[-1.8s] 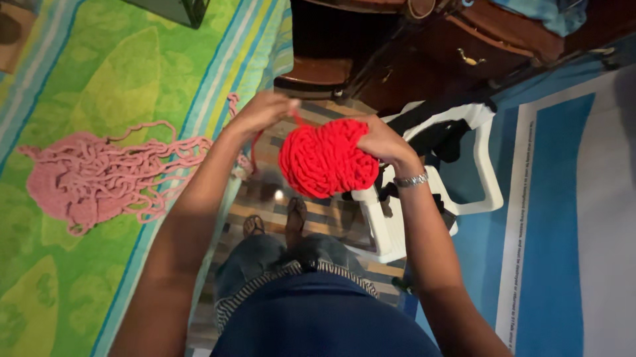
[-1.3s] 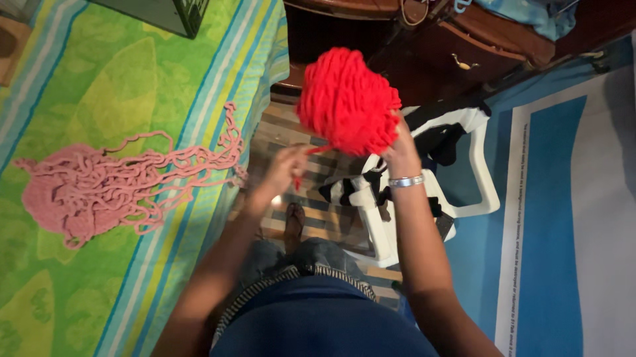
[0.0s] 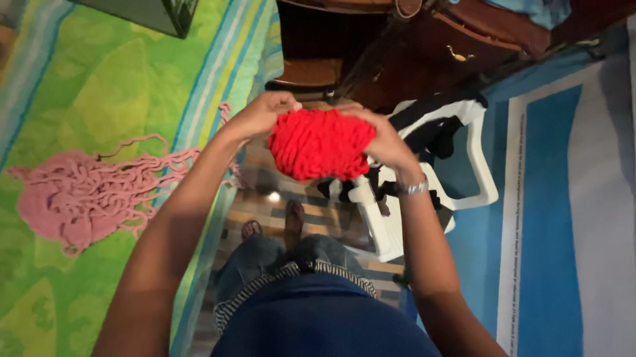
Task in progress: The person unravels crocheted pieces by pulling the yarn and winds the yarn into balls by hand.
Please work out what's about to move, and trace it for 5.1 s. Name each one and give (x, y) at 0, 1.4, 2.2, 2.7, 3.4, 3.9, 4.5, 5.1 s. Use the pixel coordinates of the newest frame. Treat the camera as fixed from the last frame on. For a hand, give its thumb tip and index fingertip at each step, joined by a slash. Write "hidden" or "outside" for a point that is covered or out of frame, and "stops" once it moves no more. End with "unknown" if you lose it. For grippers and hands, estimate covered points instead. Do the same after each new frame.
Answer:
red yarn ball: (321, 144) (325, 118) (329, 120) (313, 126) (300, 166) stops
left hand: (300, 108)/(295, 115) (324, 112)/(324, 111) (328, 123)/(326, 117) (330, 136)/(332, 130) (295, 151)/(295, 148) (289, 147)/(291, 140) (312, 158)/(296, 135) (301, 152)/(298, 137)
right hand: (340, 140)/(335, 118) (339, 127)/(336, 120) (354, 118)/(342, 112) (349, 121)/(340, 120) (329, 155)/(320, 153) (318, 150)/(308, 146) (312, 157)/(314, 146) (310, 154)/(310, 147)

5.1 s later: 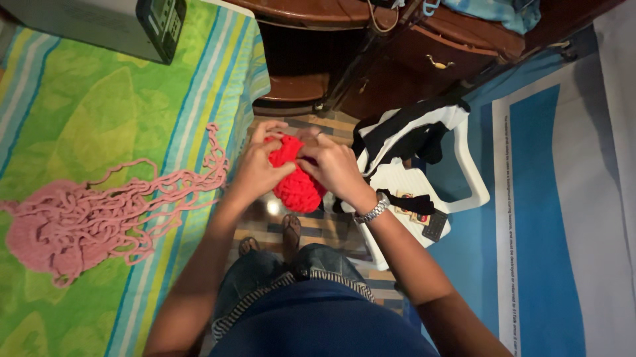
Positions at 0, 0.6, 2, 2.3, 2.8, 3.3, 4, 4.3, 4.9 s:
red yarn ball: (294, 174) (301, 181) (283, 146) (265, 151) (155, 149) (65, 73) outside stops
pink crocheted circle: (54, 228) (54, 228) (54, 228) (54, 228) (54, 228) (54, 228) (54, 228) outside outside
loose pink yarn tangle: (116, 210) (116, 210) (116, 210) (116, 210) (116, 210) (116, 210) (78, 229) (106, 124) (47, 193)
left hand: (292, 163)/(289, 149) (308, 191)/(300, 139) (285, 143)/(282, 134) (282, 146)/(272, 132) (187, 142)/(170, 129) (108, 93)/(108, 96) (38, 252)/(34, 256) outside outside
right hand: (301, 165)/(301, 158) (313, 139)/(310, 137) (309, 140)/(309, 127) (291, 136)/(297, 123) (196, 126)/(211, 111) (189, 120)/(182, 101) (62, 257)/(18, 222) (84, 115)/(85, 91) (60, 206)/(74, 170)

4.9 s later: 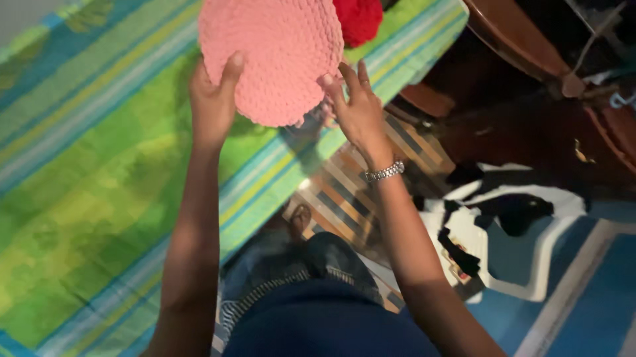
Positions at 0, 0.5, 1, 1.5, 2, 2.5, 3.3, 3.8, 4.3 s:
pink crocheted circle: (271, 55) (342, 79) (350, 82) (420, 104) (336, 118) (399, 129) (403, 154) (345, 139) (337, 164)
left hand: (240, 60)/(240, 51) (319, 130)/(324, 134) (277, 109)/(276, 131) (38, 85)/(46, 72) (299, 137)/(297, 154) unknown
right hand: (333, 82)/(343, 63) (360, 108)/(372, 87) (370, 111)/(372, 100) (428, 127)/(425, 120) (364, 125)/(361, 120) (425, 135)/(417, 137) (430, 145)/(425, 146) (383, 125)/(381, 133) (364, 142)/(363, 142)

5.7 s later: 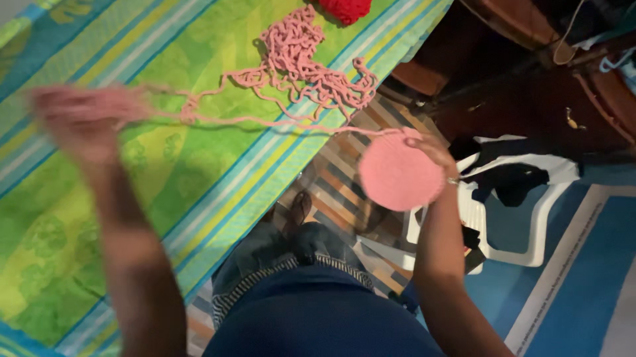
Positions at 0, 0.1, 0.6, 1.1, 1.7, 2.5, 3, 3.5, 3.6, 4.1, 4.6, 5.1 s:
pink crocheted circle: (400, 171) (368, 159) (320, 123) (407, 160) (388, 174) (369, 168) (443, 182) (388, 149) (387, 149) (421, 153) (395, 173) (374, 135)
left hand: (84, 91)/(84, 96) (125, 89)/(135, 94) (292, 110)/(294, 108) (210, 75)/(231, 89) (333, 124)/(326, 115) (353, 148)/(350, 149) (183, 66)/(189, 79) (346, 137)/(339, 147) (339, 131)/(328, 146) (306, 116)/(301, 130) (273, 104)/(285, 104) (354, 139)/(344, 131)
right hand: (404, 142)/(397, 133) (379, 146)/(374, 134) (352, 121)/(342, 116) (421, 151)/(419, 157) (406, 165)/(405, 159) (377, 182)/(374, 173) (463, 185)/(456, 182) (415, 139)/(411, 135) (413, 138)/(409, 136) (440, 145)/(436, 146) (424, 160)/(425, 157) (394, 157)/(380, 145)

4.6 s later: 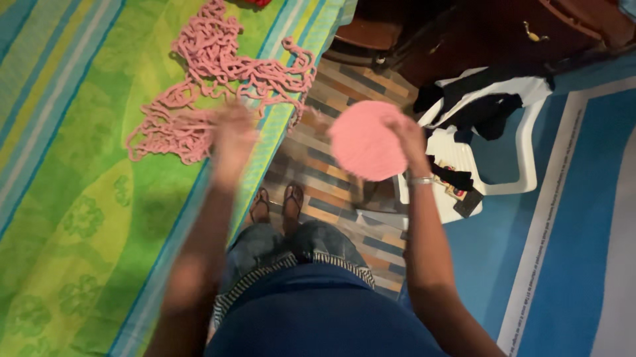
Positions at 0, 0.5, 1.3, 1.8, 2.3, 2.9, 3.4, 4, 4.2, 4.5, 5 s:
pink crocheted circle: (370, 140) (333, 109) (392, 90) (369, 98) (347, 100) (352, 103) (354, 104) (352, 113) (340, 112) (337, 109) (374, 111)
left hand: (220, 106)/(233, 103) (314, 120)/(304, 112) (252, 127)/(249, 150) (254, 120)/(260, 120) (312, 139)/(313, 152) (266, 129)/(274, 129) (300, 141)/(295, 152) (277, 132)/(282, 129) (324, 133)/(324, 140) (315, 142)/(315, 154) (239, 120)/(259, 118)
right hand: (394, 119)/(396, 115) (359, 127)/(343, 117) (409, 100)/(401, 102) (392, 105)/(386, 114) (371, 107)/(363, 116) (379, 113)/(372, 110) (374, 116)/(373, 115) (373, 117)/(371, 117) (356, 118)/(352, 111) (356, 120)/(351, 125) (393, 116)/(389, 115)

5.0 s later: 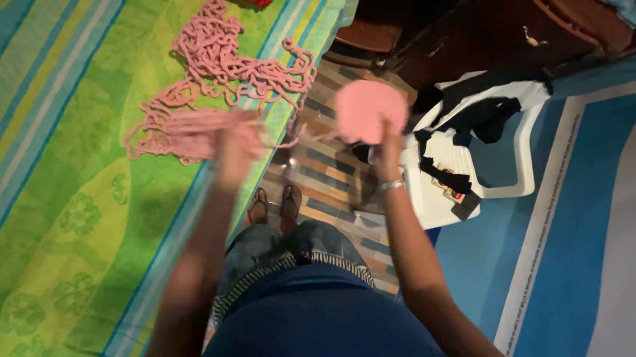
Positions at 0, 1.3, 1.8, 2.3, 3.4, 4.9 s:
pink crocheted circle: (371, 112) (326, 107) (427, 108) (359, 103) (341, 107) (331, 104)
left hand: (235, 121)/(256, 119) (324, 136)/(321, 145) (143, 116)/(161, 113) (213, 132)/(198, 133) (292, 114)/(289, 114) (314, 132)/(318, 142)
right hand: (390, 117)/(385, 116) (344, 121)/(338, 122) (434, 115)/(429, 113) (376, 112)/(375, 107) (364, 108)/(359, 105) (349, 113)/(342, 116)

